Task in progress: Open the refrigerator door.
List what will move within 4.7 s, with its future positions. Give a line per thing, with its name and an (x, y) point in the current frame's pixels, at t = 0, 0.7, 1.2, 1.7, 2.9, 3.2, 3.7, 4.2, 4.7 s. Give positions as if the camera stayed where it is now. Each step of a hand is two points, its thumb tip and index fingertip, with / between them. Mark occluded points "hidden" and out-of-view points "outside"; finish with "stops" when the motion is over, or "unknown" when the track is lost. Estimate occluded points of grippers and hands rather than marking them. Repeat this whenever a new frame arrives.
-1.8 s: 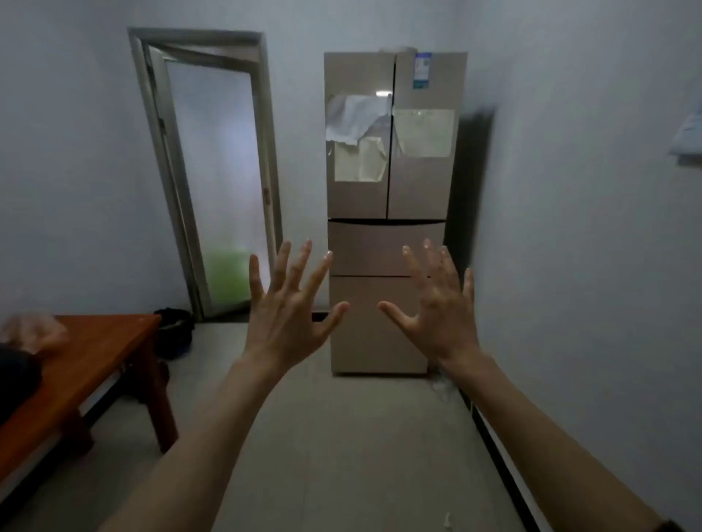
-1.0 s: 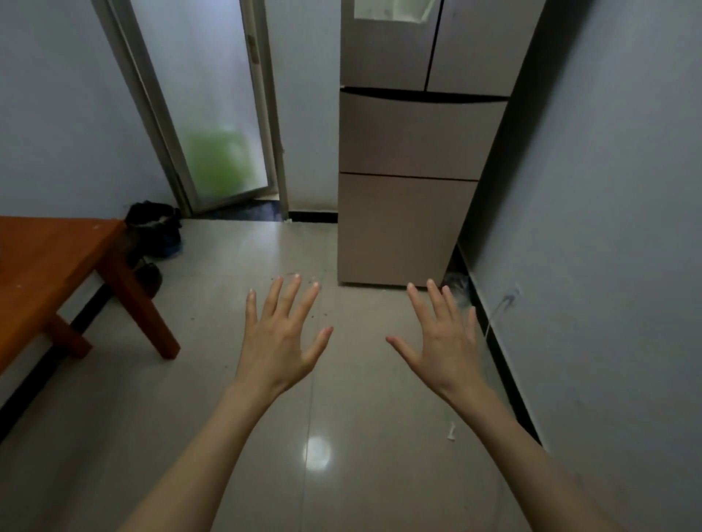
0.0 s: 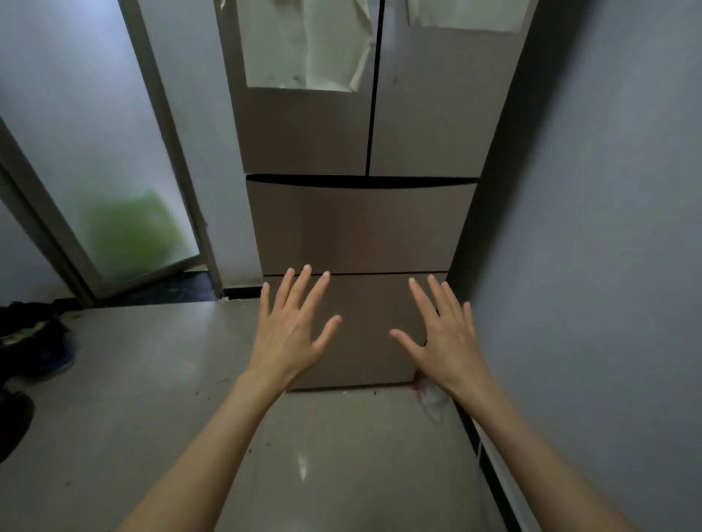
left refrigerator door with torn papers: (302, 82) (302, 82) (301, 69) (292, 73) (283, 42) (282, 38) (281, 44) (280, 45) (282, 38)
left hand: (338, 315)/(324, 271) (357, 175)/(334, 162) (342, 146)/(349, 177) (340, 148)/(350, 167) (338, 156)/(341, 181) (339, 157)/(343, 181) (334, 161)/(342, 182) (316, 172)/(317, 190) (293, 142)/(271, 124)
right hand: (390, 326)/(414, 273) (385, 188)/(398, 156) (390, 160)/(386, 113) (390, 158)/(384, 113) (393, 161)/(386, 114) (393, 162)/(386, 114) (372, 115)/(379, 93) (352, 135)/(345, 109) (323, 127)/(314, 99)

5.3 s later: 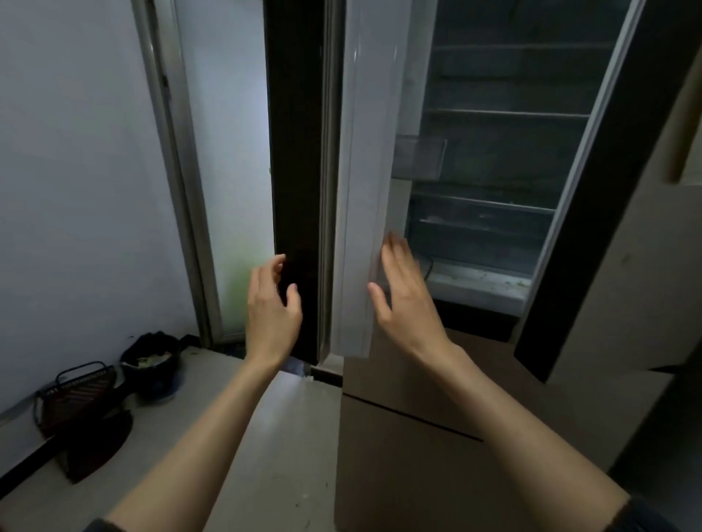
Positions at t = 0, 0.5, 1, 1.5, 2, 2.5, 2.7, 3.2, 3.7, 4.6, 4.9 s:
left refrigerator door with torn papers: (351, 159) (324, 143) (320, 146) (300, 135) stops
right refrigerator door with blue sticker: (625, 203) (625, 203) (625, 203) (625, 203) outside outside outside outside outside outside outside
left hand: (295, 281)/(283, 252) (269, 261)/(233, 223) (251, 254)/(227, 224) (379, 259)/(370, 222) (552, 258)/(544, 217) (587, 259)/(603, 225) (648, 292)/(694, 248) outside outside outside outside
right hand: (369, 281)/(385, 232) (280, 260)/(268, 217) (264, 250)/(254, 211) (477, 260)/(489, 225) (586, 250)/(658, 204) (652, 269)/outside outside outside outside outside outside

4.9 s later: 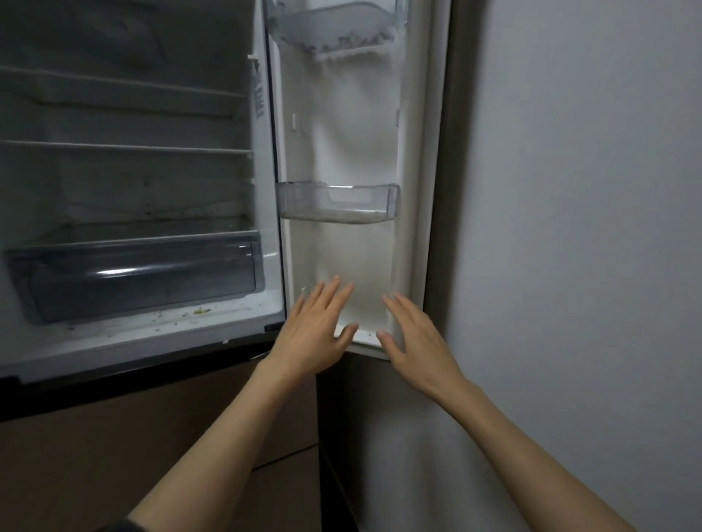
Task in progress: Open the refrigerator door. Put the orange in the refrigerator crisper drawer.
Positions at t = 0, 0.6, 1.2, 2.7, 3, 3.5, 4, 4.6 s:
left hand: (357, 320)/(350, 276) outside unknown
right hand: (377, 329)/(384, 291) outside unknown

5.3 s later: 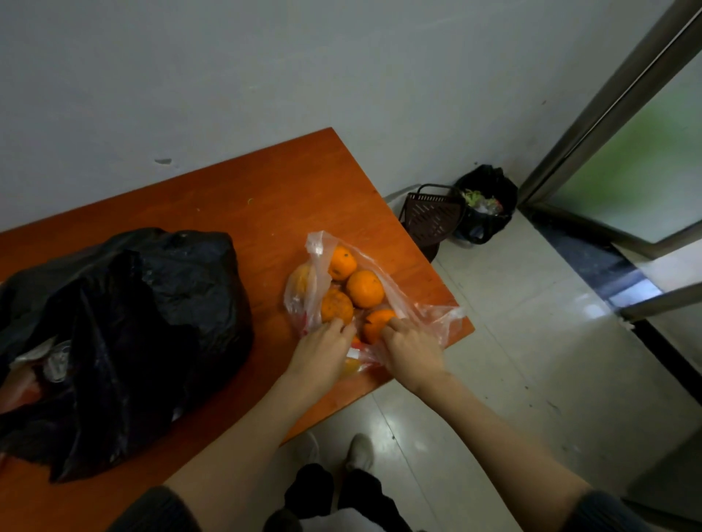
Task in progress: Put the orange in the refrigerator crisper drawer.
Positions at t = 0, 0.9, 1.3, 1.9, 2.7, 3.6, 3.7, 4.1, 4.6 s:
yellowish orange: (348, 361) (349, 348) (353, 341) (355, 312) outside hidden hidden hidden hidden
glossy reddish orange: (378, 325) (375, 327) (382, 320) (397, 285) outside hidden hidden hidden hidden
left hand: (343, 341)/(356, 330) (360, 360)/(351, 324) (367, 339)/(349, 320) (373, 316)/(350, 293) outside unknown
right hand: (375, 339)/(379, 335) (363, 343)/(362, 308) (370, 336)/(377, 301) (381, 295)/(399, 256) outside unknown

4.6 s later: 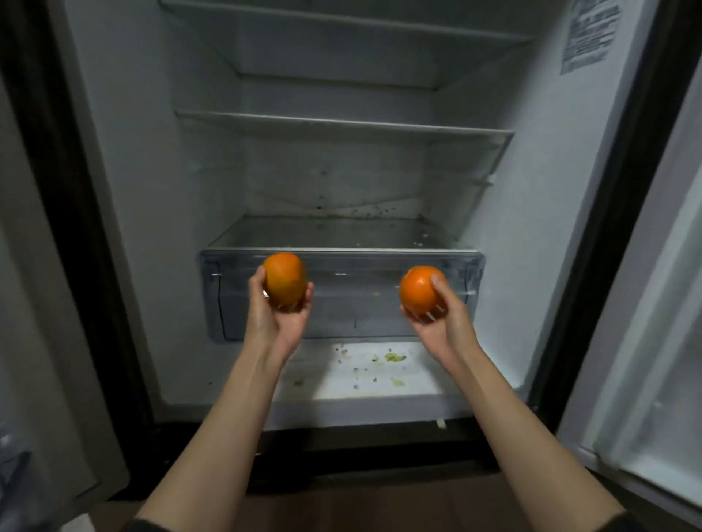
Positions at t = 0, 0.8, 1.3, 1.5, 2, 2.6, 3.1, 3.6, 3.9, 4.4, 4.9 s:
clear crisper drawer: (344, 296) (351, 301) (353, 319) stops
yellowish orange: (283, 279) (271, 268) (276, 287) (293, 271) (307, 245) (305, 273) (333, 330) stops
glossy reddish orange: (422, 291) (424, 263) (438, 279) (428, 290) (394, 243) (381, 277) (394, 333) stops
left hand: (270, 265)/(292, 274) (256, 249)/(271, 251) (271, 262)/(276, 267) (296, 247)/(293, 260) (328, 232)/(303, 236) (328, 262)/(308, 260) (314, 240)/(317, 240) (268, 328)/(250, 291) outside unknown
right hand: (425, 280)/(422, 280) (434, 252)/(428, 251) (448, 265)/(443, 264) (435, 273)/(430, 275) (373, 230)/(396, 235) (356, 265)/(381, 270) (360, 246)/(366, 250) (325, 317)/(329, 271) outside/(179, 523) unknown

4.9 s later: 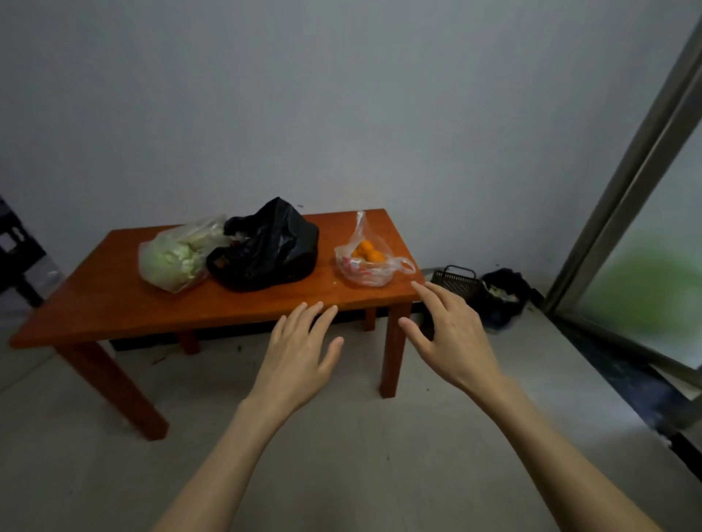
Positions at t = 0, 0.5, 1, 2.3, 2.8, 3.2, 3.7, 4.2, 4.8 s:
dull mottled orange: hidden (357, 259) (357, 259) (391, 237) (519, 292) outside hidden hidden hidden
bright round orange: (375, 258) (375, 258) (375, 258) (419, 235) (579, 313) outside hidden hidden hidden
left hand: (339, 335)/(332, 298) (352, 250)/(347, 238) (361, 248)/(360, 248) (393, 251)/(398, 232) (519, 319)/(543, 286) outside unknown
right hand: (400, 318)/(413, 279) (394, 242)/(403, 223) (382, 242)/(386, 233) (408, 239)/(427, 224) (555, 314)/(609, 295) outside unknown

